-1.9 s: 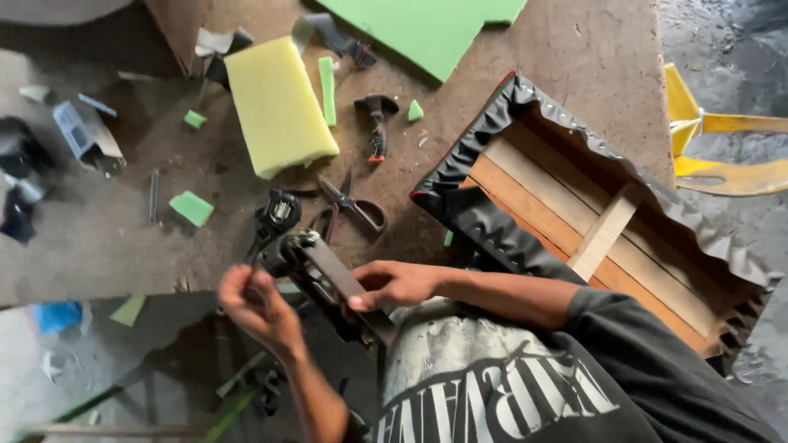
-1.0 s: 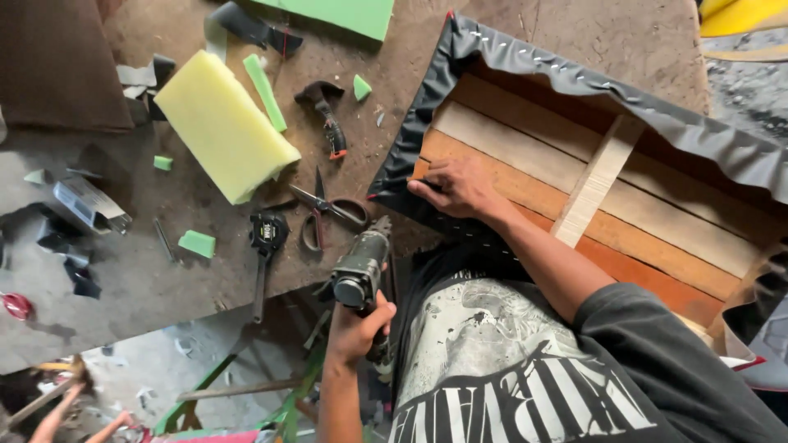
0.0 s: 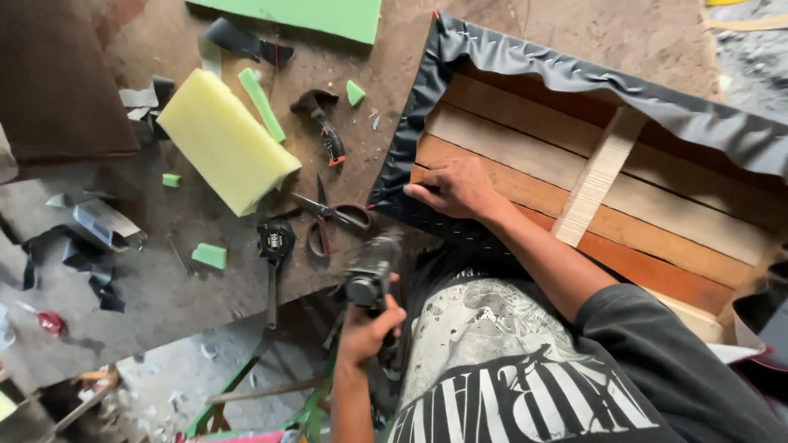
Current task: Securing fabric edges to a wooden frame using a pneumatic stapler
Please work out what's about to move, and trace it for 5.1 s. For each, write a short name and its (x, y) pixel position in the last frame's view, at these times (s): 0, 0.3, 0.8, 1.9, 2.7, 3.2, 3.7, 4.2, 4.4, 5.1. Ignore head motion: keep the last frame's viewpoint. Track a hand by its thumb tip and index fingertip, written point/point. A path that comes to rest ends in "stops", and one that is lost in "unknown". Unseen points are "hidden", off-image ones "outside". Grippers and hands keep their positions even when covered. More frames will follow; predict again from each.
black pneumatic stapler: (372, 274) (338, 253) (353, 236) (371, 192) stops
wooden seat frame covered in black vinyl: (593, 185) (599, 177) (579, 165) (597, 116) (612, 142) (601, 118) (590, 126) (665, 58) (698, 37) (678, 54)
left hand: (404, 307)/(406, 312) (357, 273)/(350, 277) (388, 250)/(348, 242) (441, 189)/(417, 166) (721, 182)/(700, 169) (724, 182)/(698, 163) (783, 113)/(787, 90) (537, 168)/(519, 144) (548, 179)/(533, 158) (578, 142)/(547, 115)
right hand: (407, 187)/(439, 193) (498, 237)/(514, 200) (611, 305)/(637, 264) (710, 178)/(692, 201) (710, 198)/(701, 241) (701, 189)/(685, 231) (690, 193)/(687, 241) outside outside outside/(781, 131)

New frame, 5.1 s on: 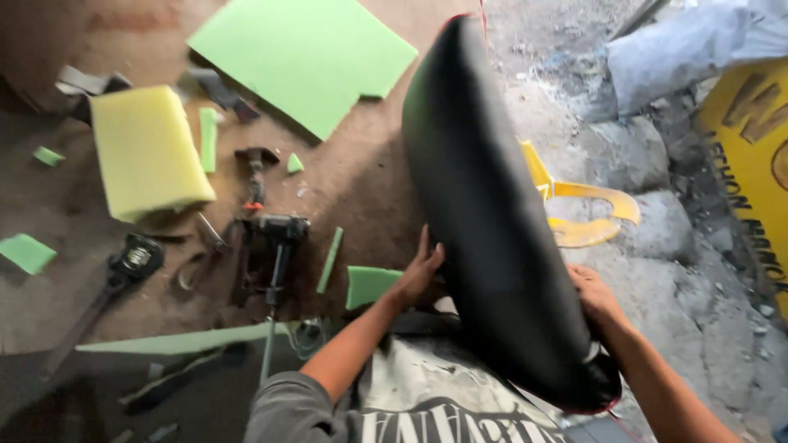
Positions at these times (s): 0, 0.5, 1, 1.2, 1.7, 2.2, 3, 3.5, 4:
black pneumatic stapler: (273, 252) (273, 252) (272, 245) (287, 250) (336, 233) (343, 258) (276, 293) (301, 274) (331, 271)
wooden seat frame covered in black vinyl: (499, 215) (432, 175) (414, 179) (417, 184) (415, 183) (413, 181) (411, 181) (465, 169) (540, 146)
left hand: (443, 242)/(427, 228) (348, 234)/(329, 217) (283, 266)/(259, 240) (300, 269)/(294, 272) (337, 264)/(331, 265) (341, 294)/(335, 289) (288, 310)/(270, 287) (328, 299)/(304, 271) (491, 202)/(585, 171)
right hand: (553, 263)/(544, 276) (444, 212)/(444, 233) (372, 238)/(377, 259) (372, 240)/(379, 262) (368, 242)/(376, 262) (370, 242)/(377, 262) (364, 281)/(382, 292) (517, 235)/(512, 235) (584, 219)/(577, 231)

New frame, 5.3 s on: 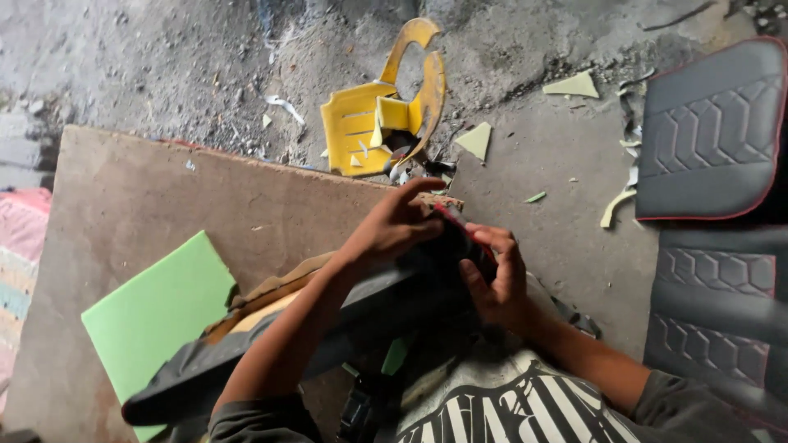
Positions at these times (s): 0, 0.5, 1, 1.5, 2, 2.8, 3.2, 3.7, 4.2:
wooden seat frame covered in black vinyl: (314, 322) (323, 315) (318, 311) (319, 278) (315, 274) (338, 317) (339, 322) (335, 316) (316, 291)
left hand: (440, 230)/(443, 184) (445, 242)/(446, 235) (465, 232)/(452, 235) (463, 202)/(431, 215) (465, 197)/(439, 217) (501, 268)/(484, 284) (493, 261)/(481, 287) (341, 404)/(361, 408) (366, 359)/(361, 364)
right hand: (464, 264)/(478, 237) (478, 258)/(478, 254) (482, 247)/(481, 249) (472, 222)/(477, 235) (469, 211)/(476, 226) (484, 307)/(481, 243) (487, 305)/(486, 249) (474, 288)/(478, 236) (436, 265)/(432, 190)

